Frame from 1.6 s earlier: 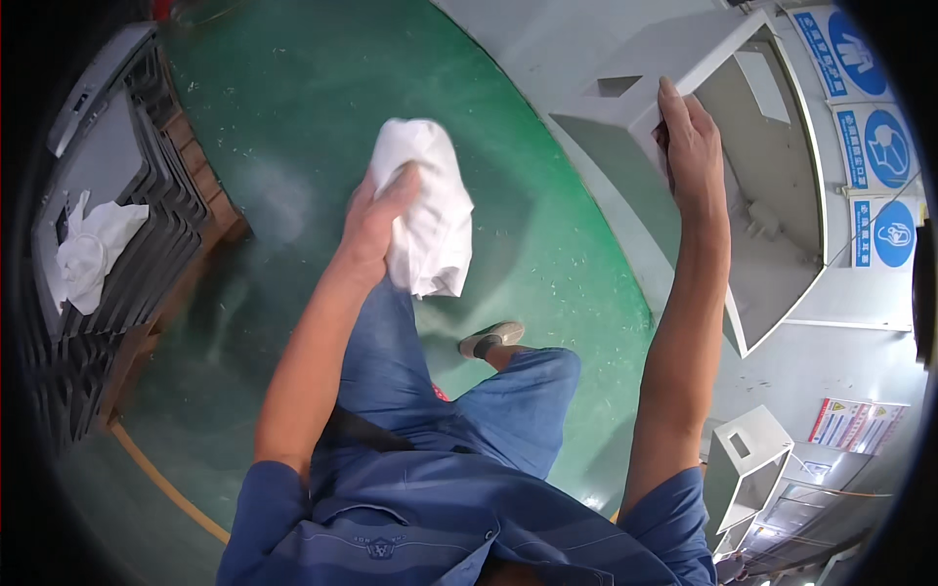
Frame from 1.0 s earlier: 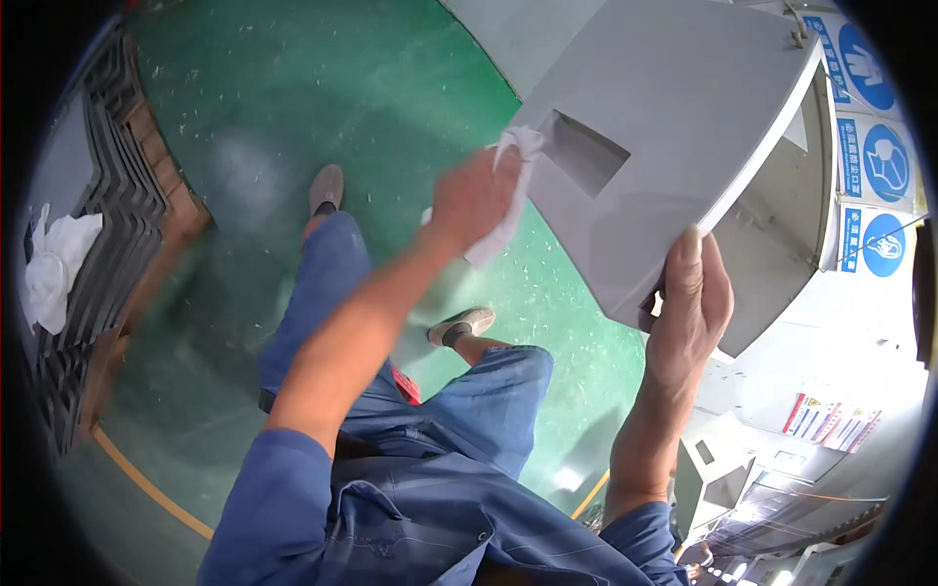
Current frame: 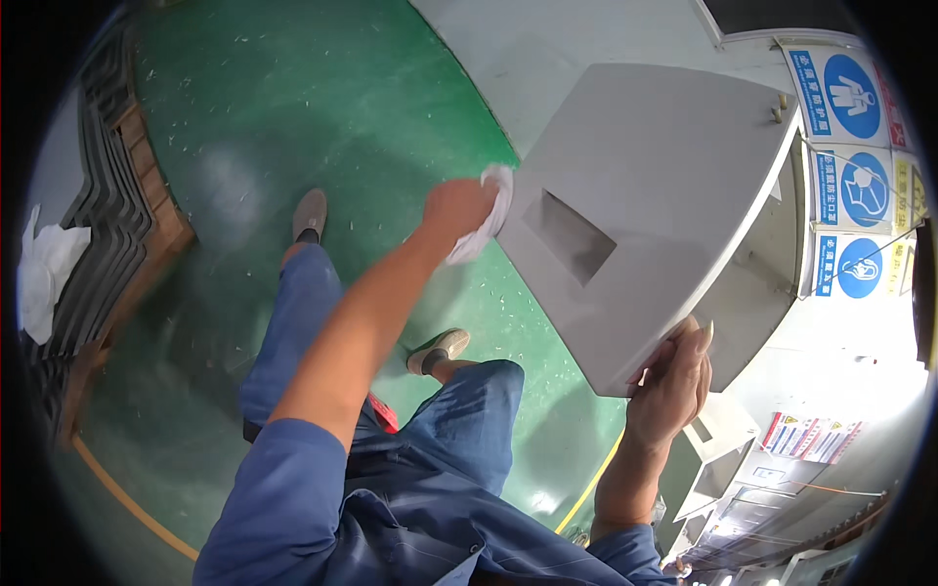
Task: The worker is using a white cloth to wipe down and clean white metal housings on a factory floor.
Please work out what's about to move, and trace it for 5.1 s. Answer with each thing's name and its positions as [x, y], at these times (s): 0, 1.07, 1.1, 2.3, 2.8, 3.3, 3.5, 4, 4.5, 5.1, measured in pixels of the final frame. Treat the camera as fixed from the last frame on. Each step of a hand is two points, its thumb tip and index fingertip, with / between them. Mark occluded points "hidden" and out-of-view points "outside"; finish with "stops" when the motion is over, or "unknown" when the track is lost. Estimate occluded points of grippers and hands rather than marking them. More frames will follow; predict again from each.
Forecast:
white wiping cloth: [485, 214] [511, 249] [517, 250] [462, 447] [485, 446] [532, 392] [480, 388] [472, 382] [613, 334] [539, 297]
white metal housing: [660, 227] [629, 234] [628, 236] [672, 245] [626, 213] [712, 207] [712, 207] [675, 135] [662, 169] [594, 153]
left hand: [493, 179]/[478, 196] [504, 226]/[523, 202] [508, 230]/[530, 206] [488, 403]/[484, 396] [493, 413]/[497, 382] [646, 352]/[668, 319] [722, 284]/[732, 250] [717, 203]/[692, 192] [719, 247]/[691, 223] [733, 322]/[696, 269]
right hand: [712, 331]/[646, 336] [711, 325]/[663, 324] [707, 319]/[659, 324] [672, 440]/[639, 408] [690, 414]/[680, 383] [543, 391]/[531, 365] [485, 379]/[481, 367] [479, 376]/[473, 367] [598, 351]/[626, 335] [549, 308]/[556, 287]

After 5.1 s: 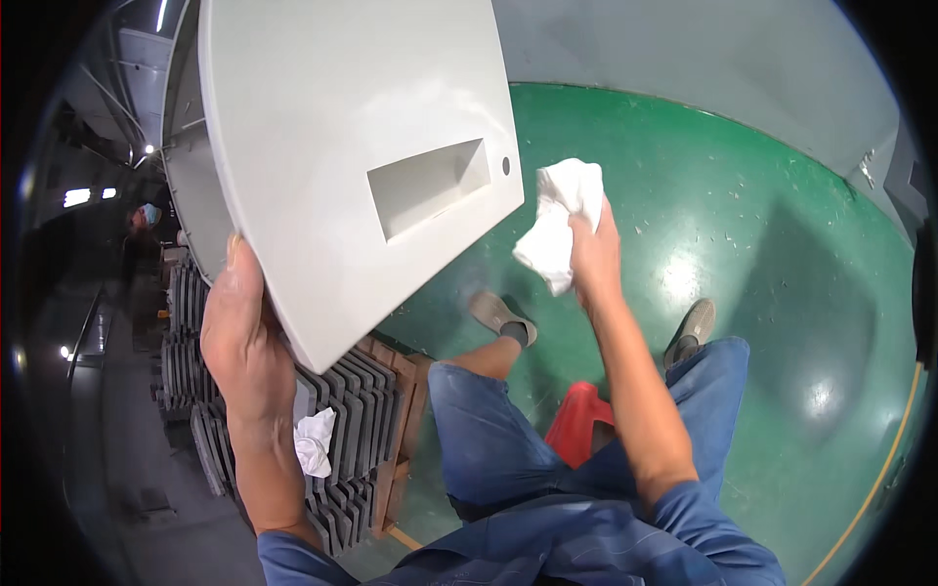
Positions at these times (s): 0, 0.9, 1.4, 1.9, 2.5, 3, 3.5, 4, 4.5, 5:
white wiping cloth: [561, 220] [573, 152] [530, 183] [455, 90] [389, 147] [579, 332] [664, 379] [754, 327] [659, 320] [597, 216]
white metal housing: [337, 161] [360, 109] [341, 103] [318, 136] [307, 132] [324, 107] [302, 93] [276, 77] stops
left hand: [238, 257]/[279, 215] [220, 212]/[314, 177] [210, 210]/[283, 167] [198, 204]/[272, 169] [210, 199]/[260, 171] [228, 176]/[229, 155] unknown
right hand: [575, 222]/[582, 189] [570, 128]/[581, 110] [521, 134]/[528, 141] [449, 87]/[461, 64] [417, 148]/[401, 142] [590, 309]/[570, 306] [675, 377]/[661, 349] [770, 334]/[761, 297] [799, 360]/[842, 291] unknown

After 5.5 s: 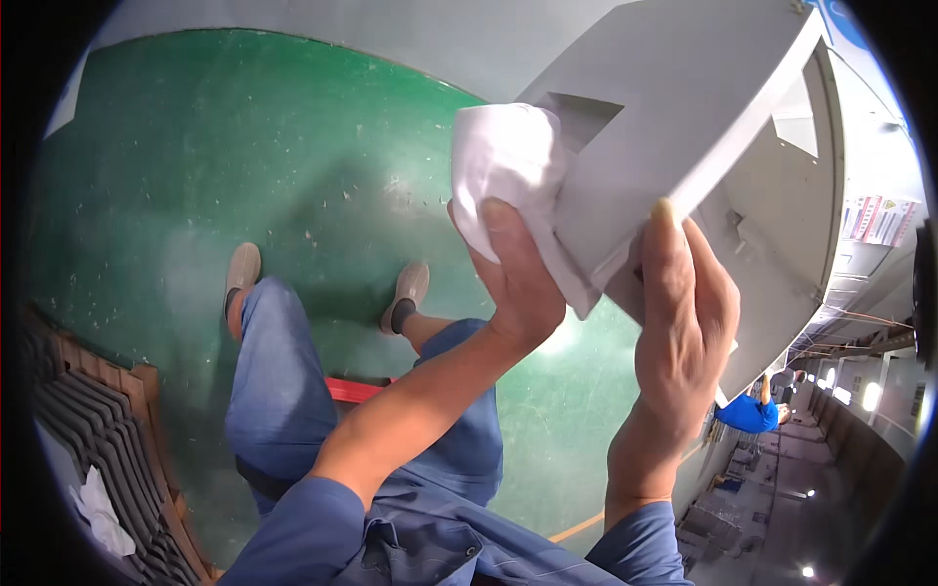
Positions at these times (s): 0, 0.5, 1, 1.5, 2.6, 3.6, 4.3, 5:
white wiping cloth: [513, 183] [497, 190] [444, 183] [542, 392] [388, 321] [225, 255] [335, 530] [336, 522]
white metal housing: [689, 176] [691, 193] [674, 166] [692, 228] [684, 285] [537, 170] [410, 183] [545, 309]
left hand: [498, 195]/[507, 158] [492, 159]/[512, 168] [438, 149]/[437, 156] [564, 407]/[561, 370] [422, 277]/[412, 273] [181, 233]/[195, 212] [344, 541]/[341, 510] [372, 547]/[360, 525]
right hand: [669, 219]/[634, 251] [664, 323]/[642, 318] [609, 420]/[603, 405] [678, 504]/[631, 494] outside/[592, 565] outside/[540, 574] outside outside/[446, 572]

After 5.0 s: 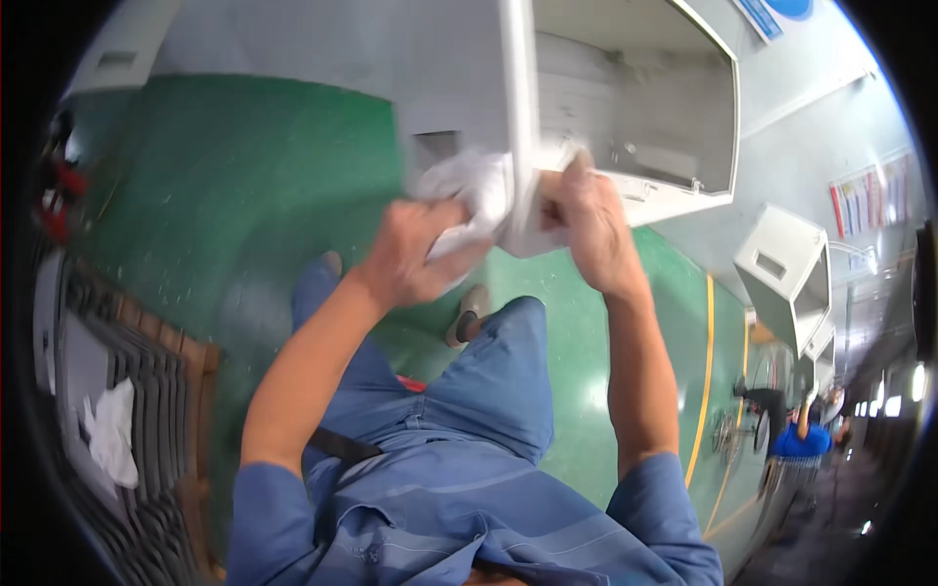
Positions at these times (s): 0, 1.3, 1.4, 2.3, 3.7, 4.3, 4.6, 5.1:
white wiping cloth: [469, 198] [511, 242] [512, 244] [516, 270] [510, 102] [540, 107] [532, 76] [495, 75]
white metal housing: [564, 117] [447, 24] [447, 24] [530, 29] [443, 34] [492, 31] [509, 25] [505, 20]
left hand: [481, 254]/[478, 224] [487, 220]/[499, 222] [488, 224]/[495, 228] [612, 107]/[590, 95] [427, 24]/[410, 39] [463, 28]/[437, 71] [472, 9]/[440, 52] [454, 18]/[416, 43]
right hand: [558, 160]/[542, 221] [547, 260]/[503, 249] [546, 257]/[503, 243] [519, 278]/[518, 251] [507, 126]/[521, 110] [544, 116]/[554, 102] [506, 89]/[516, 77] [482, 96]/[490, 86]

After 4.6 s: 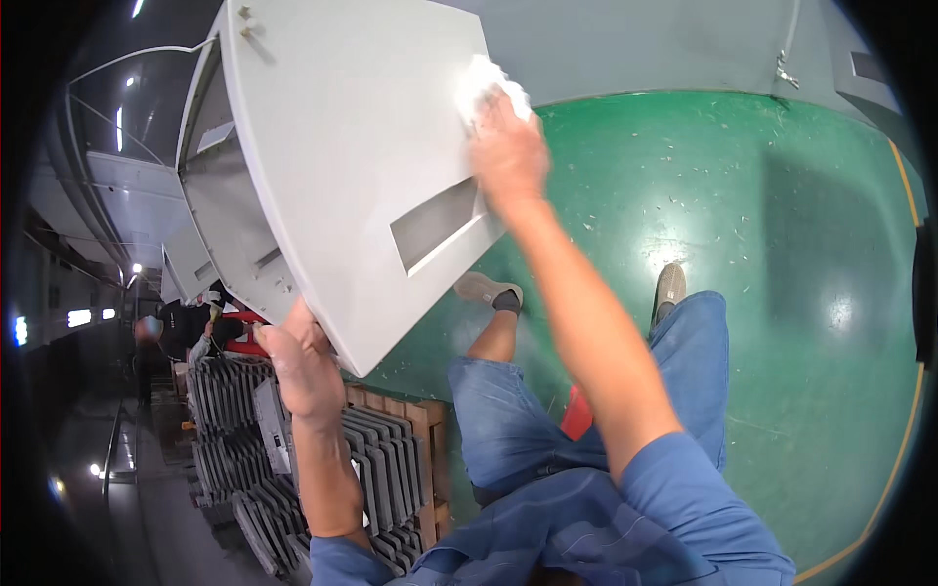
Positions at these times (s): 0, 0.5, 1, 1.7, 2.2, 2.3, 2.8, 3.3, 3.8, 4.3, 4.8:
white wiping cloth: [490, 97] [447, 143] [448, 139] [406, 225] [446, 355] [485, 348] [626, 341] [618, 366] [615, 327] [612, 319] [639, 285]
white metal housing: [337, 176] [327, 181] [309, 198] [279, 231] [260, 239] [266, 230] [247, 296] stops
left hand: [256, 333]/[329, 266] [268, 322]/[314, 267] [272, 303]/[303, 265] [276, 320]/[294, 278] [248, 302]/[267, 285] [258, 289]/[271, 273] [324, 281]/[308, 253] [601, 359]/[602, 335] [596, 315]/[599, 293] [608, 278]/[613, 286] [563, 295]/[599, 289]
right hand: [475, 142]/[475, 115] [452, 183]/[455, 157] [470, 138]/[467, 136] [420, 221]/[425, 221] [419, 303]/[396, 324] [479, 298]/[452, 319] [636, 310]/[604, 320] [613, 368]/[583, 371] [696, 302]/[654, 307] [637, 289]/[631, 280] [666, 265]/[649, 262]

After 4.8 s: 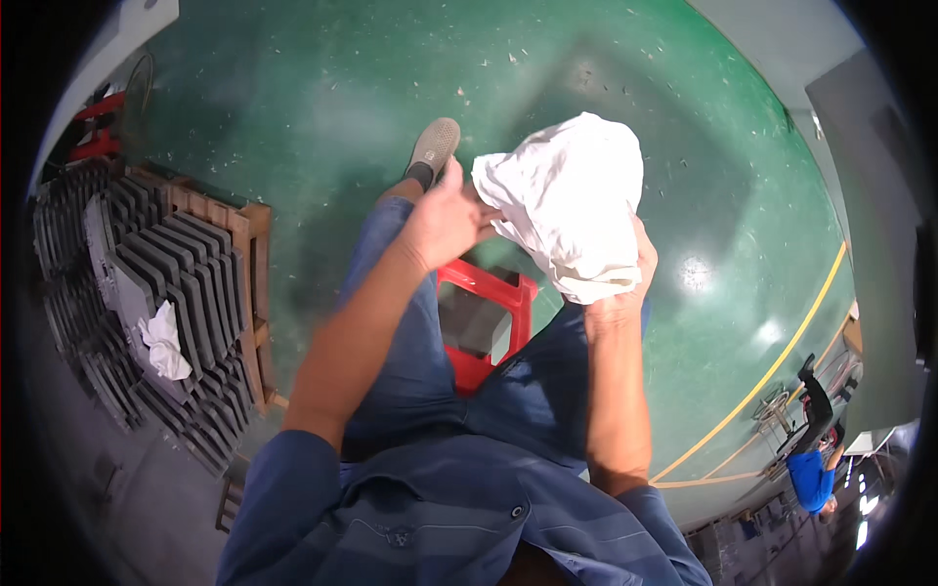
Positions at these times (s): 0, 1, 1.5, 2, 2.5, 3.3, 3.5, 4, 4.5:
white wiping cloth: [569, 205] [419, 395] [423, 349] [431, 334] [436, 344] [355, 331] [357, 338] [387, 451] [382, 474]
left hand: [454, 158]/[507, 170] [320, 386]/[336, 366] [360, 376]/[360, 318] [353, 315]/[379, 289] [380, 315]/[389, 281] [333, 302]/[373, 282] [321, 306]/[372, 286] [386, 463]/[383, 418] [372, 457]/[385, 408]
right hand: [624, 216]/[601, 191] [480, 414]/[491, 368] [485, 360]/[489, 324] [484, 367]/[507, 319] [484, 383]/[520, 346] [362, 399]/[330, 391] [370, 400]/[340, 385] [388, 485]/[409, 411] [382, 503]/[383, 502]

